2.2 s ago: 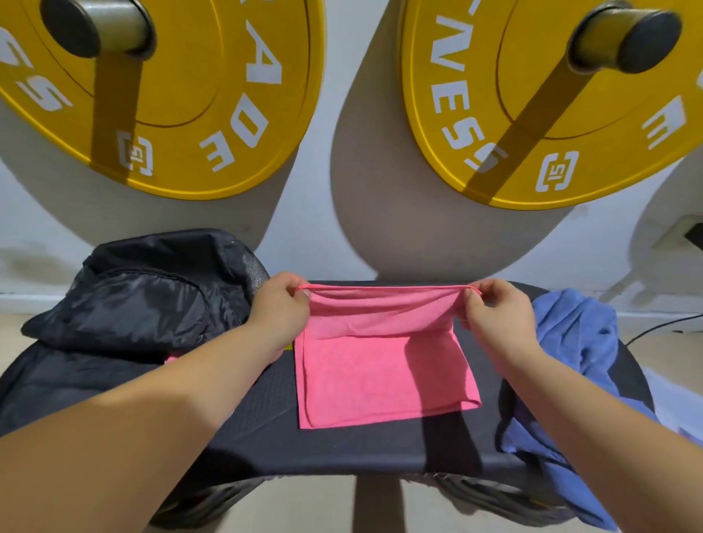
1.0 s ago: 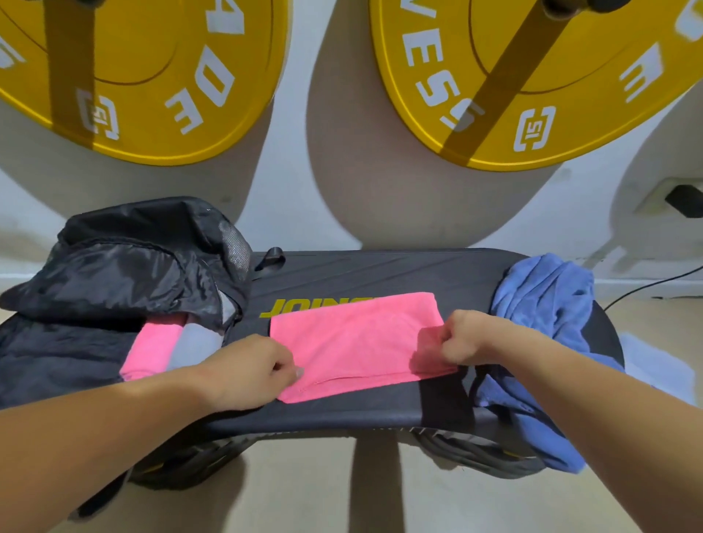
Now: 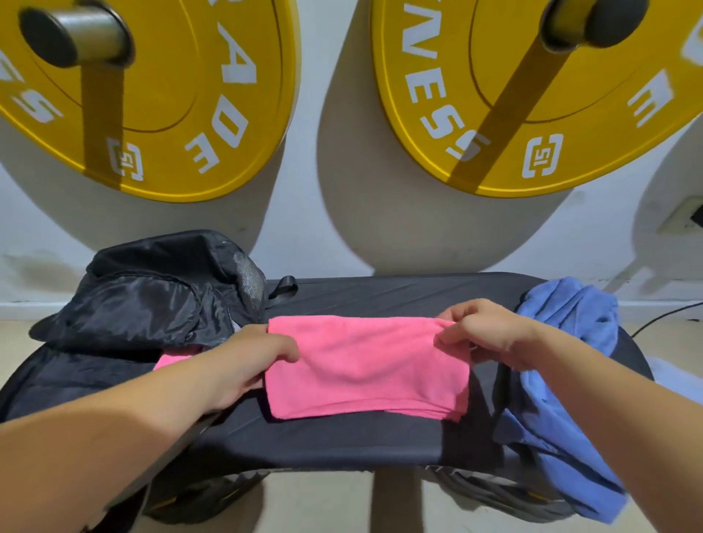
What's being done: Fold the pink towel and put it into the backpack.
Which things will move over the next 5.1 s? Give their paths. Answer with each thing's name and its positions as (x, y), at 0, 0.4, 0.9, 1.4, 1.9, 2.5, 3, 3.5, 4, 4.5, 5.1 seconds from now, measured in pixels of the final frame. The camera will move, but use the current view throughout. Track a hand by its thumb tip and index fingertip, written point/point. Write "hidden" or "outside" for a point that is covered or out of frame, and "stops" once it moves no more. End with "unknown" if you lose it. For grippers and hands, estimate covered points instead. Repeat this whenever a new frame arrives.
pink towel: (368, 366) (370, 396) (384, 364) (384, 364) (381, 353) (380, 352) (375, 350) (374, 360) (372, 363) (370, 361) (370, 355)
left hand: (295, 362)/(307, 348) (323, 314)/(317, 307) (357, 313)/(364, 292) (360, 423)/(340, 430) (360, 440)/(356, 431) (342, 426)/(350, 421) (363, 426)/(361, 389) (339, 403)/(339, 406) (335, 418)/(344, 421) (343, 418)/(357, 412) (336, 423)/(340, 420)
right hand: (442, 346)/(439, 340) (430, 421)/(448, 427) (420, 411)/(436, 430) (400, 397)/(422, 384) (384, 427)/(392, 392) (375, 452)/(385, 416) (385, 394)/(387, 388) (403, 397)/(412, 406) (397, 399)/(409, 396) (390, 425)/(396, 414) (399, 401)/(406, 391)

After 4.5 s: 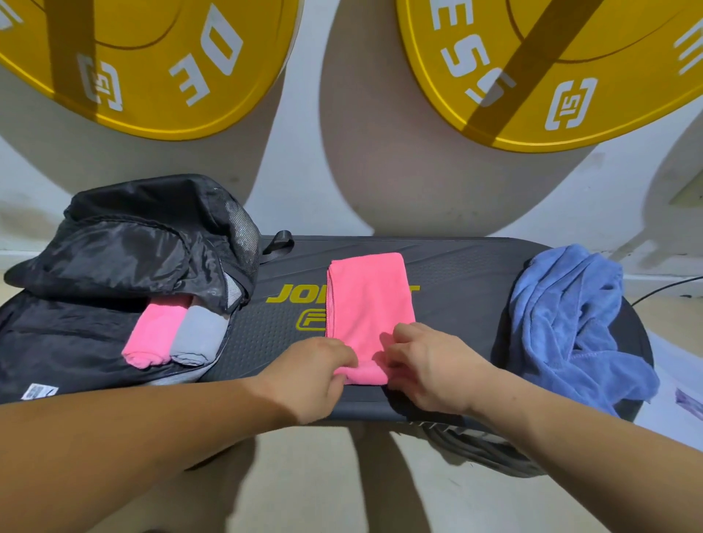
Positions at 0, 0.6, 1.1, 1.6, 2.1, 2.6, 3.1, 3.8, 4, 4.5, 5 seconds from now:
left hand: (340, 374)/(354, 368) (332, 378)/(336, 375) (333, 365)/(348, 352) (320, 366)/(335, 358) (335, 368)/(346, 363) (323, 338)/(341, 339) (332, 349)/(344, 340) (330, 348)/(345, 340) (343, 356)/(346, 338) (348, 304)/(352, 305) (348, 320)/(355, 313)
right hand: (388, 382)/(394, 372) (397, 359)/(405, 350) (399, 362)/(401, 353) (394, 355)/(403, 352) (393, 375)/(399, 360) (386, 319)/(399, 322) (389, 355)/(402, 335) (382, 317)/(390, 320) (375, 309)/(394, 311) (376, 302)/(384, 296) (375, 312)/(367, 303)

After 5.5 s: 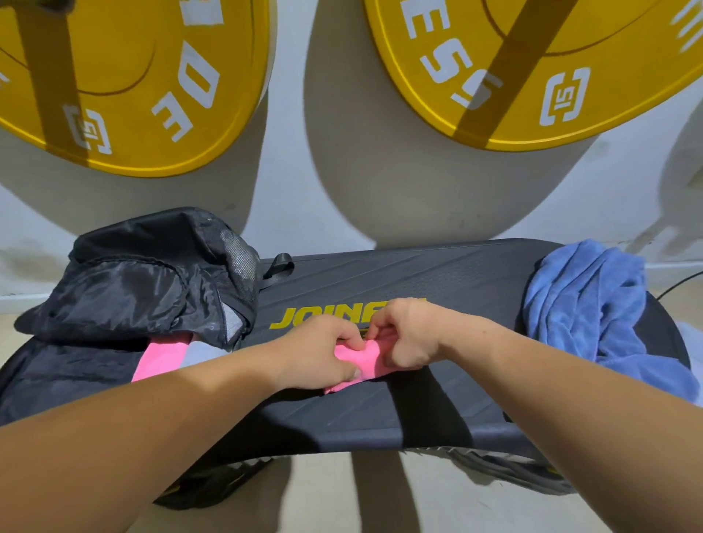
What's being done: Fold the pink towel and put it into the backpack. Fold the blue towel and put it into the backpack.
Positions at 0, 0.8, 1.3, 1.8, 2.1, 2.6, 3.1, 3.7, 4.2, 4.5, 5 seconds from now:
pink towel: (365, 359) (86, 398) (97, 384) (125, 364) (115, 365) stops
blue towel: (588, 306) (588, 306) (588, 306) (588, 306) (588, 306) (590, 342) (589, 344) (287, 430) (322, 480) (357, 422) (342, 380)
left hand: (358, 371)/(361, 355) (55, 411)/(50, 402) (79, 393)/(74, 391) (112, 363)/(107, 352) (143, 335)/(147, 323) (463, 343)/(467, 342) (441, 367)/(446, 355) (304, 345)/(329, 315) (271, 498)/(262, 411) (271, 358)/(252, 371) (245, 310)/(144, 339)
right hand: (394, 354)/(371, 346) (156, 332)/(169, 307) (166, 325)/(176, 314) (146, 334)/(167, 312) (182, 315)/(202, 311) (531, 311)/(543, 318) (536, 308)/(541, 322) (275, 297)/(293, 297) (323, 327)/(363, 365) (404, 284)/(424, 306) (491, 258)/(497, 280)

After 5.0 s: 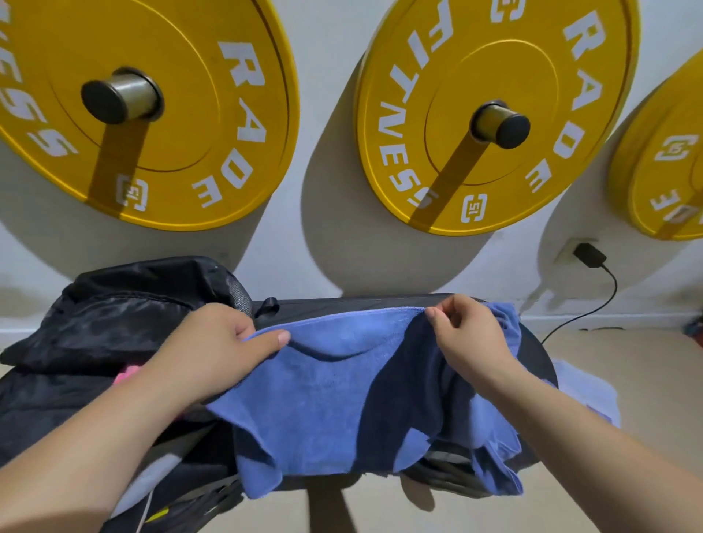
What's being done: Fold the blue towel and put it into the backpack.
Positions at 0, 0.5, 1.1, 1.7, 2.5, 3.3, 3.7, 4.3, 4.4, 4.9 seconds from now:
blue towel: (335, 390) (354, 430) (320, 365) (340, 403) (344, 403) (326, 382) (312, 379) (365, 399) (368, 386) (367, 402)
left hand: (286, 335)/(227, 352) (335, 353)/(346, 330) (250, 298)/(256, 298) (357, 350)/(348, 335) (341, 326)/(365, 330) (295, 275)/(313, 281) (231, 277)/(244, 281) (260, 322)/(272, 314) (262, 323)/(276, 316) (248, 314)/(265, 316)
right hand: (432, 306)/(436, 320) (344, 336)/(347, 349) (381, 360)/(413, 367) (365, 348)/(357, 332) (354, 334)/(365, 343) (388, 382)/(373, 374) (411, 335)/(417, 353) (461, 298)/(449, 311) (463, 300)/(450, 312) (456, 289)/(448, 313)

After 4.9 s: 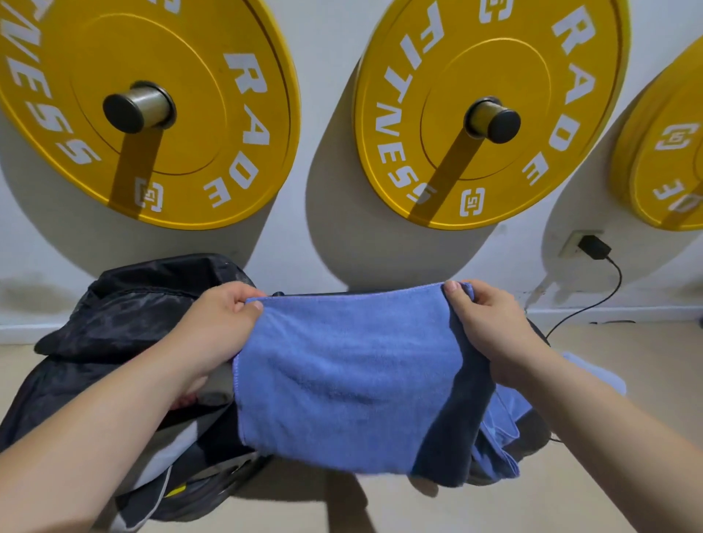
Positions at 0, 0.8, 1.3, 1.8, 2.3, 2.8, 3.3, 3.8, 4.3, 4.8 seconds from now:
blue towel: (360, 379) (344, 365) (344, 396) (342, 403) (349, 405) (356, 389) (376, 378) (368, 377) (350, 360) (344, 356)
left hand: (256, 305)/(271, 306) (260, 299)/(270, 297) (258, 411)/(265, 414) (270, 407)/(268, 414) (286, 385)/(283, 366) (294, 357)/(292, 346) (341, 317)/(340, 312) (338, 367)/(332, 351) (334, 384)/(331, 385) (319, 416)/(322, 415)
right hand: (448, 279)/(442, 303) (420, 300)/(415, 298) (435, 397)/(423, 401) (426, 427)/(412, 406) (392, 366)/(391, 355) (407, 371)/(412, 367) (408, 387)/(423, 396) (405, 401)/(423, 415) (370, 384)/(387, 385) (354, 437)/(367, 410)

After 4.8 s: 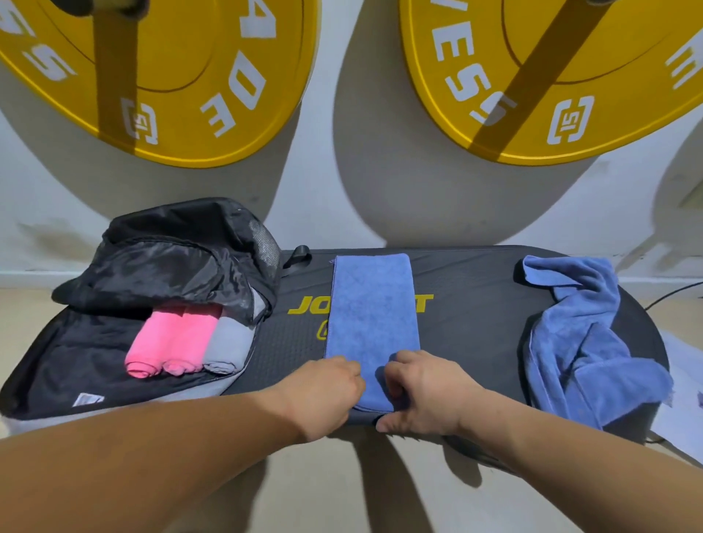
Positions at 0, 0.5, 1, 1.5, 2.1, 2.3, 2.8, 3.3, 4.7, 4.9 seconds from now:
blue towel: (372, 326) (368, 320) (370, 321) (369, 320) (368, 312) (368, 309) (368, 314) (365, 328) (363, 313) (363, 313)
left hand: (339, 396)/(343, 393) (337, 386)/(341, 369) (333, 363)/(320, 360) (346, 375)/(344, 372) (333, 351)/(339, 354) (332, 376)/(334, 371) (334, 355)/(348, 339) (328, 360)/(329, 355) (336, 345)/(342, 345) (338, 354)/(344, 342)
right hand: (380, 426)/(398, 394) (391, 364)/(398, 367) (391, 359)/(411, 358) (391, 392)/(402, 379) (386, 340)/(400, 336) (405, 379)/(401, 369) (401, 363)/(402, 357) (400, 351)/(391, 356) (395, 342)/(392, 339) (395, 355)/(400, 345)

